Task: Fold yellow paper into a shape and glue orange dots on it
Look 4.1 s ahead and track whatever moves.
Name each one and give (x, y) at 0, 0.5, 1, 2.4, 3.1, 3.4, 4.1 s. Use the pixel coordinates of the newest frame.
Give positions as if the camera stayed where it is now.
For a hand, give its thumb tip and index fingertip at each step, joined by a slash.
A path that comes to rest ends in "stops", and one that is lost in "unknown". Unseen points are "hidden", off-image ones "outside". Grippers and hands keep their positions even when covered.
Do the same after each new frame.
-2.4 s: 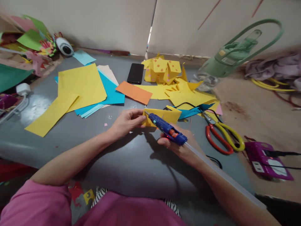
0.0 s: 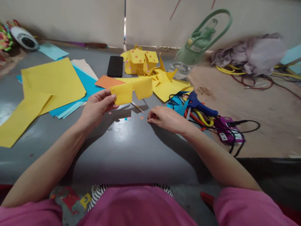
folded yellow paper: (132, 89) (132, 90) (132, 90) (135, 93) (125, 98) (121, 96) (120, 96)
right hand: (150, 120)/(150, 121) (160, 110)/(159, 111) (155, 119)/(155, 119) (154, 112)/(153, 111) (121, 91)/(120, 85) (118, 92)/(120, 86) (120, 96)/(121, 95)

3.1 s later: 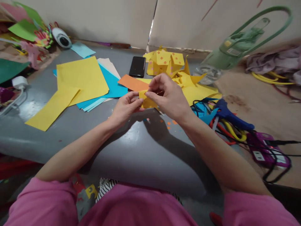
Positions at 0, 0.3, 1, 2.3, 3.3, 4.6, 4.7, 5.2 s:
left hand: (145, 98)/(144, 96) (143, 96)/(140, 96) (142, 96)/(139, 98) (144, 97)/(142, 98) (142, 94)/(142, 98) stops
right hand: (146, 93)/(146, 87) (142, 94)/(145, 88) (144, 97)/(145, 97) (145, 94)/(149, 96) (148, 94)/(149, 96) (142, 93)/(139, 95) stops

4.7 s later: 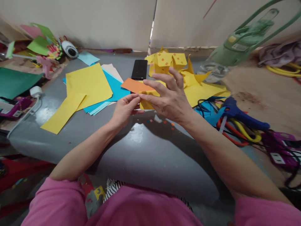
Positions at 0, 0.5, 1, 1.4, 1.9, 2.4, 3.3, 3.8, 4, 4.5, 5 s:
folded yellow paper: (150, 101) (150, 103) (160, 97) (157, 95) (153, 93) (157, 96) (161, 98) stops
blue hot glue gun: (236, 111) (236, 111) (236, 111) (236, 111) (234, 113) (216, 113) (177, 111) (174, 113) stops
small orange paper dot: hidden hidden (141, 96) (137, 95) (135, 95) (139, 96) (142, 96) stops
left hand: (141, 96)/(143, 97) (143, 96)/(144, 98) (140, 97)/(140, 96) (140, 99)/(138, 96) (138, 99)/(138, 95) (142, 101)/(141, 98) (146, 100)/(148, 97) stops
right hand: (143, 96)/(140, 97) (148, 97)/(141, 98) (177, 101)/(172, 99) (206, 121)/(204, 123) (230, 124)/(227, 115) unknown

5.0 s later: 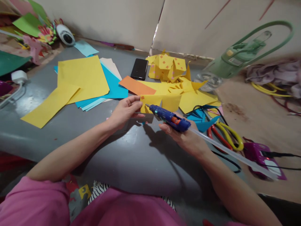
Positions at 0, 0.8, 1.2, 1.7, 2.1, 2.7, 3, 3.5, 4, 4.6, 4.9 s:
folded yellow paper: (160, 102) (160, 103) (159, 103) (156, 96) (153, 93) (156, 96) (158, 97) (157, 98) stops
blue hot glue gun: (170, 118) (170, 118) (194, 112) (223, 123) (214, 125) stops
small orange paper dot: (142, 98) (143, 98) (142, 97) (137, 92) (134, 90) (137, 93) stops
left hand: (145, 102)/(147, 99) (146, 102)/(147, 100) (145, 101)/(146, 99) (141, 97)/(141, 94) (138, 95)/(137, 92) (140, 97)/(141, 95) (141, 97)/(142, 94) stops
right hand: (158, 123)/(165, 124) (158, 123)/(166, 126) (178, 118)/(183, 118) (213, 132)/(229, 130) (169, 126)/(168, 128) (161, 125)/(161, 127) (165, 123)/(165, 127) (168, 132)/(167, 133) (162, 126)/(161, 126) (163, 126)/(161, 127) (163, 120)/(165, 124)

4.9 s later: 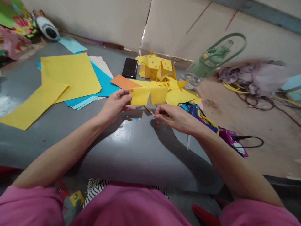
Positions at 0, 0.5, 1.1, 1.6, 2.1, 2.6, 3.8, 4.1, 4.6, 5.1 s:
folded yellow paper: (149, 95) (142, 100) (144, 99) (152, 98) stops
blue hot glue gun: (198, 114) (198, 114) (198, 114) (198, 114) (198, 114) (198, 114) (196, 118) (232, 101) (168, 114) (165, 117)
small orange paper dot: (132, 90) (136, 94) (135, 93) (136, 94) (136, 94) (137, 95) (134, 93) (134, 92) (134, 91) (135, 94)
small orange paper dot: (155, 116) (148, 109) (139, 99) (139, 100) (139, 100) (140, 102) (137, 98) stops
left hand: (135, 95)/(137, 92) (138, 97)/(140, 95) (137, 98)/(138, 95) (139, 97)/(140, 95) (139, 97)/(141, 95) (139, 99)/(140, 97) (136, 101)/(136, 94) stops
right hand: (155, 115)/(157, 119) (145, 99)/(143, 102) (145, 97)/(143, 98) (136, 114)/(137, 100) (139, 116)/(139, 101) (139, 118)/(140, 103) (199, 125)/(195, 117) (215, 109)/(210, 106) (162, 122)/(158, 122) (160, 123)/(161, 125)

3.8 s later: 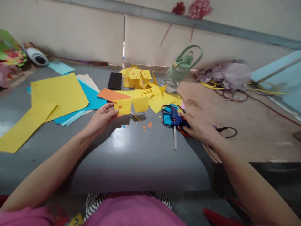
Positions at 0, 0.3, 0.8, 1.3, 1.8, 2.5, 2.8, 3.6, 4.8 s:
blue hot glue gun: (177, 117) (196, 99) (146, 118) (145, 120) (145, 120) stops
right hand: (181, 124)/(177, 116) (185, 107)/(183, 105) (143, 126)/(141, 126) (143, 127)/(145, 128) stops

